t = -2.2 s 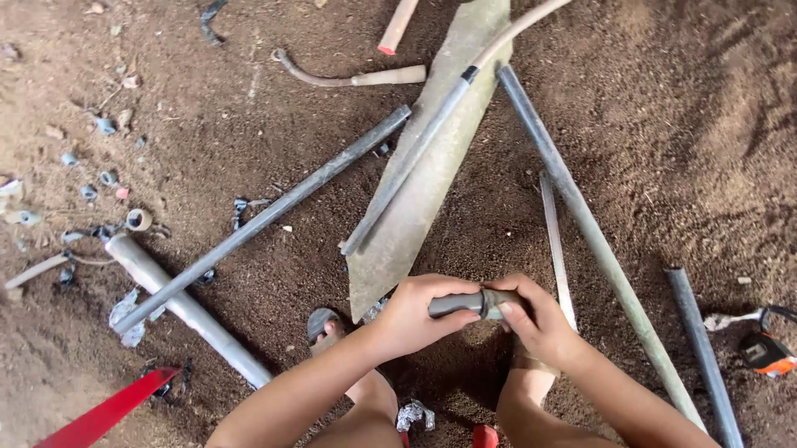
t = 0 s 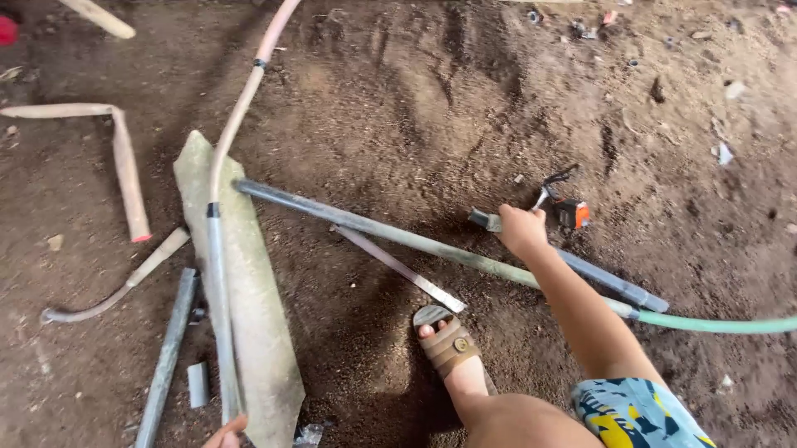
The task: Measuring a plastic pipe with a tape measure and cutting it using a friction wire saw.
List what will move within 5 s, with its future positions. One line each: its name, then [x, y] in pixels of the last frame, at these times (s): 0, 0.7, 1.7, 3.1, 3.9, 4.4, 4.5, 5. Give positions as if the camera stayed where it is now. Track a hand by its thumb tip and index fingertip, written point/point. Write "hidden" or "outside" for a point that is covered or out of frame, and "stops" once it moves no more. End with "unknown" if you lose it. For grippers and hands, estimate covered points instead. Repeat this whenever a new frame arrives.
gray PVC elbow fitting: [488, 221] [468, 262] [407, 361] [377, 351] [358, 315] [357, 322] [357, 324] [361, 331]
medium dark pipe with flared end: [604, 279] hidden [197, 364] [131, 418] outside [43, 437] [40, 438] [46, 446]
left hand: [233, 426]/[248, 417] [322, 400]/[282, 343] [248, 394]/[233, 364] [221, 428]/[222, 407] outside outside outside outside
right hand: [506, 232]/[507, 224] [458, 285]/[461, 254] [393, 391]/[393, 343] [369, 380]/[381, 358] [346, 351]/[351, 310] [340, 352]/[341, 316] [340, 354]/[344, 324] [347, 364]/[350, 333]

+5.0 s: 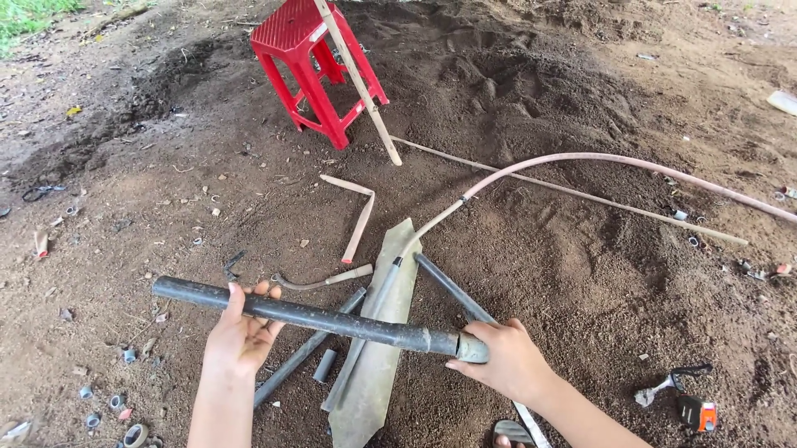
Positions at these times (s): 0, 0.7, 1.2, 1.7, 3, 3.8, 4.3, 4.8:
gray PVC elbow fitting: [472, 348] [474, 354] [474, 359] [472, 359] [509, 353] [580, 370] [574, 377] [584, 404]
medium dark pipe with flared end: [306, 316] [307, 318] [314, 320] [319, 322] [263, 337] [254, 366] [237, 409] [146, 401]
thin metal saw blade: [524, 414] [524, 414] [524, 414] [524, 414] [524, 414] [524, 414] [524, 414] [468, 335]
left hand: [228, 284]/[249, 285] [232, 287]/[249, 285] [247, 291]/[256, 289] [253, 293]/[258, 290] [200, 330]/[220, 330] unknown
right hand: [454, 366]/[465, 347] [458, 374]/[467, 359] [458, 379]/[469, 366] [454, 381]/[470, 374] [496, 361]/[504, 366] [579, 395]/[591, 372] [581, 398]/[594, 372] outside/[543, 430]

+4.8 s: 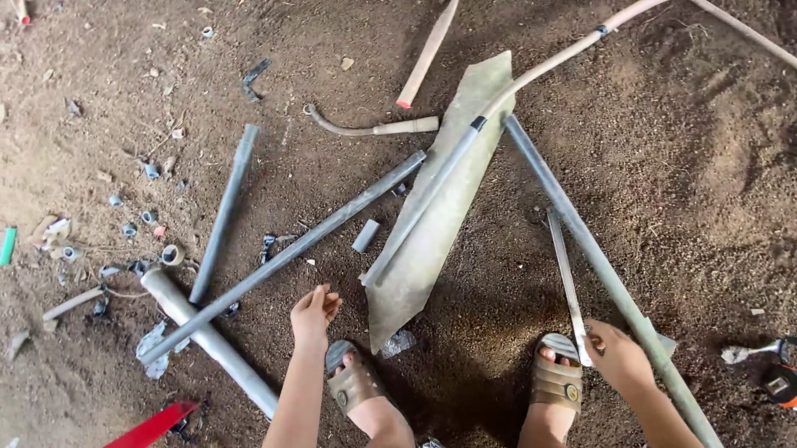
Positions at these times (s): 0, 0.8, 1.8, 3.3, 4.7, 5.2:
long gray PVC pipe: [284, 258] [284, 258] [296, 265] [411, 227] [411, 249] [404, 268]
thin metal saw blade: [568, 284] [582, 271] [585, 287] [576, 279] [592, 251] [527, 212]
left hand: [318, 289]/[327, 286] [312, 291]/[272, 277] [285, 284]/[270, 280] [360, 329]/[343, 329] [347, 327]/[330, 316] [342, 340]/[325, 330]
right hand: [587, 342]/[590, 318] [588, 337]/[600, 331] [601, 351]/[618, 341] [587, 343]/[603, 332] [591, 327]/[590, 328] [555, 277]/[550, 277]

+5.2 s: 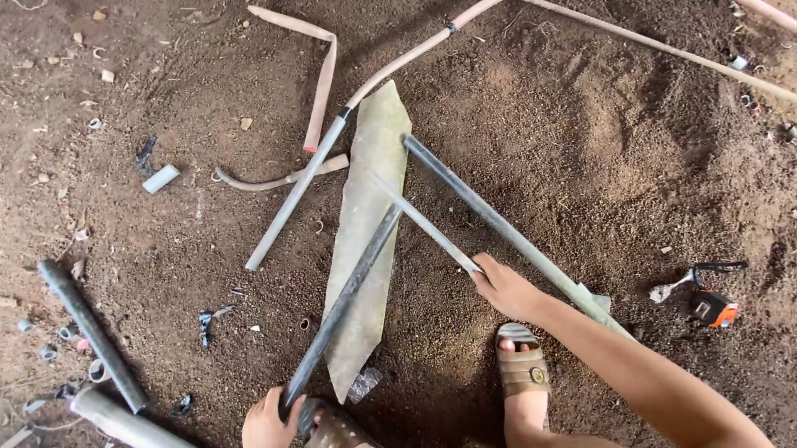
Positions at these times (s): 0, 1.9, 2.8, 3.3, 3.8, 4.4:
long gray PVC pipe: [340, 306] [294, 350] [250, 340] [251, 340] [252, 342] [253, 349]
thin metal saw blade: [426, 225] [378, 219] [384, 225] [387, 228] [383, 228] [393, 237]
left hand: [300, 398]/[280, 393] [371, 257]/[355, 231] [366, 252]/[353, 229] [364, 259]/[369, 228] [368, 248]/[365, 219] [371, 243]/[363, 220]
right hand: [475, 277]/[472, 278] [443, 261]/[444, 254] [435, 280]/[433, 276] [428, 274]/[428, 273] [426, 274]/[425, 273] [450, 297]/[444, 289]

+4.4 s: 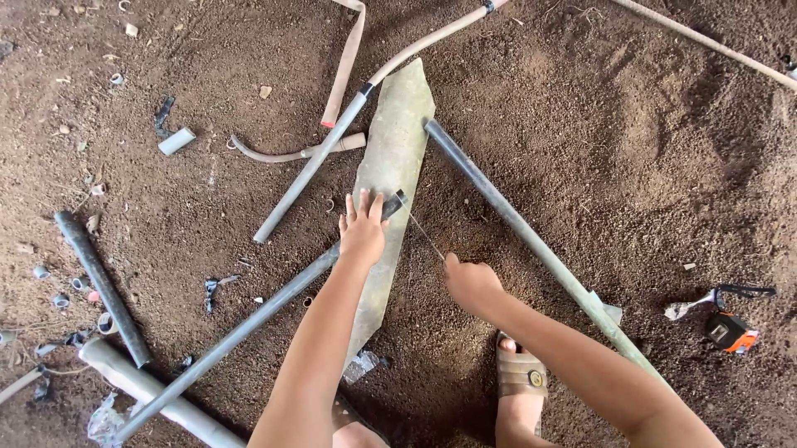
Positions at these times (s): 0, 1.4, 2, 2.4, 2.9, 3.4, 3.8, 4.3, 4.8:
thin metal saw blade: [410, 214] [410, 214] [434, 237] [414, 213] [401, 202] [408, 205] [437, 234] [411, 212] [405, 206]
right hand: [465, 281]/[459, 272] [461, 275]/[463, 272] [479, 304]/[486, 305] [471, 283]/[466, 267] [447, 263]/[448, 256] [457, 261]/[462, 262] [488, 301]/[492, 296] [459, 263]/[467, 269] [458, 254]/[464, 264]

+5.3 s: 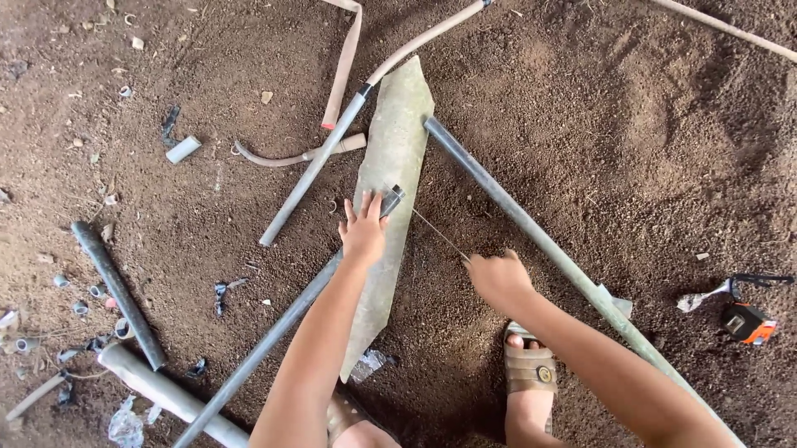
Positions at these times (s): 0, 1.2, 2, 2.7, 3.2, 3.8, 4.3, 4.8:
thin metal saw blade: [423, 219] [436, 235] [411, 209] [418, 218] [415, 211] [431, 230] [453, 251] [458, 255]
right hand: [477, 271]/[486, 277] [491, 288]/[496, 292] [455, 256]/[461, 264] [460, 272]/[469, 275] [460, 274]/[468, 280] [475, 291]/[487, 298] [494, 315]/[508, 325] [498, 318]/[510, 320]

